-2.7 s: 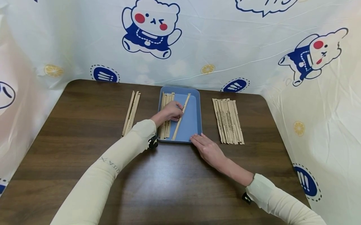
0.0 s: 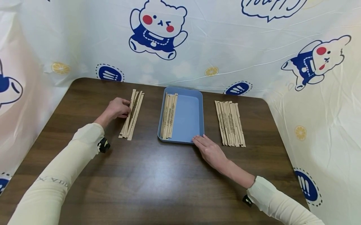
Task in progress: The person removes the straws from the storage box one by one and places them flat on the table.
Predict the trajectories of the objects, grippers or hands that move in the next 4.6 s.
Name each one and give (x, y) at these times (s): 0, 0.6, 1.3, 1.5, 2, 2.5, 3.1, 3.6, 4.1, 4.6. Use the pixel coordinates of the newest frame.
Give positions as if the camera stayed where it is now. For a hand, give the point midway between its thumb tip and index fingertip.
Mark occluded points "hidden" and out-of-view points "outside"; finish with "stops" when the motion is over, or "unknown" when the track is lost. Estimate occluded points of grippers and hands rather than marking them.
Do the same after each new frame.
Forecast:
paper-wrapped straw: (174, 116) (174, 116) (174, 116) (174, 116) (174, 116) (174, 116) (178, 117) (178, 117) (181, 117) (181, 117)
left hand: (124, 107) (133, 100) (164, 101) (168, 103) (172, 106) (169, 106) (169, 108) (168, 110) (169, 111) (165, 105)

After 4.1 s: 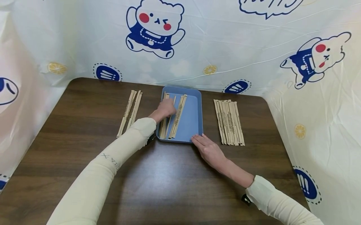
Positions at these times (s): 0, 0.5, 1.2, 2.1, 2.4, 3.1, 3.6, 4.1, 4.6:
paper-wrapped straw: (171, 117) (170, 112) (148, 110) (129, 112) (129, 114) (129, 115) hidden hidden hidden
left hand: (167, 111) (163, 104) (144, 97) (127, 101) (127, 102) (129, 101) (150, 98) (167, 103) (171, 106)

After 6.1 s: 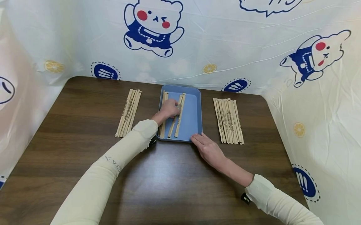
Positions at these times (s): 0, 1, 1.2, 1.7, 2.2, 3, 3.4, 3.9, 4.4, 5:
paper-wrapped straw: (175, 116) (172, 113) (167, 111) (148, 110) (132, 110) (122, 111) (120, 111) stops
left hand: (170, 109) (169, 104) (164, 101) (144, 99) (130, 99) (120, 102) (118, 102) (116, 103) (120, 99) (148, 99)

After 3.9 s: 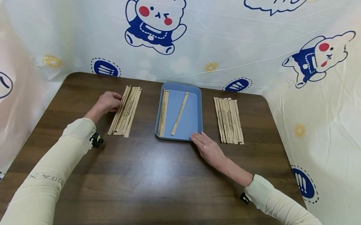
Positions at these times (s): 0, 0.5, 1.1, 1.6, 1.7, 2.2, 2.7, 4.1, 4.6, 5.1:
paper-wrapped straw: (180, 114) (180, 114) (180, 114) (180, 114) (180, 114) (180, 114) (180, 114) (171, 106) (153, 104) (141, 109)
left hand: (116, 101) (120, 97) (149, 97) (167, 104) (170, 106) (173, 111) (173, 110) (168, 101) (149, 99) (136, 106)

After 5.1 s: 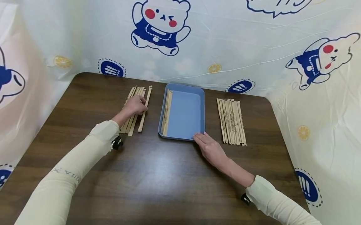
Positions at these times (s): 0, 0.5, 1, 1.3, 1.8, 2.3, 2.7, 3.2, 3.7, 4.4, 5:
left hand: (140, 105) (137, 106) (141, 103) (158, 103) (170, 106) (173, 105) (171, 103) (166, 107) (167, 106) (169, 107) (170, 103)

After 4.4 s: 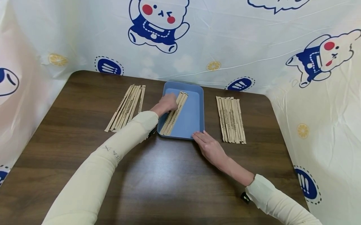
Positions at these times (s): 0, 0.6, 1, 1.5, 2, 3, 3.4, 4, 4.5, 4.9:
paper-wrapped straw: (171, 113) (173, 109) (170, 107) (148, 106) (124, 105) (115, 109) stops
left hand: (168, 106) (169, 102) (166, 96) (144, 95) (123, 95) (115, 99) (128, 94) (161, 98) (170, 103) (167, 106)

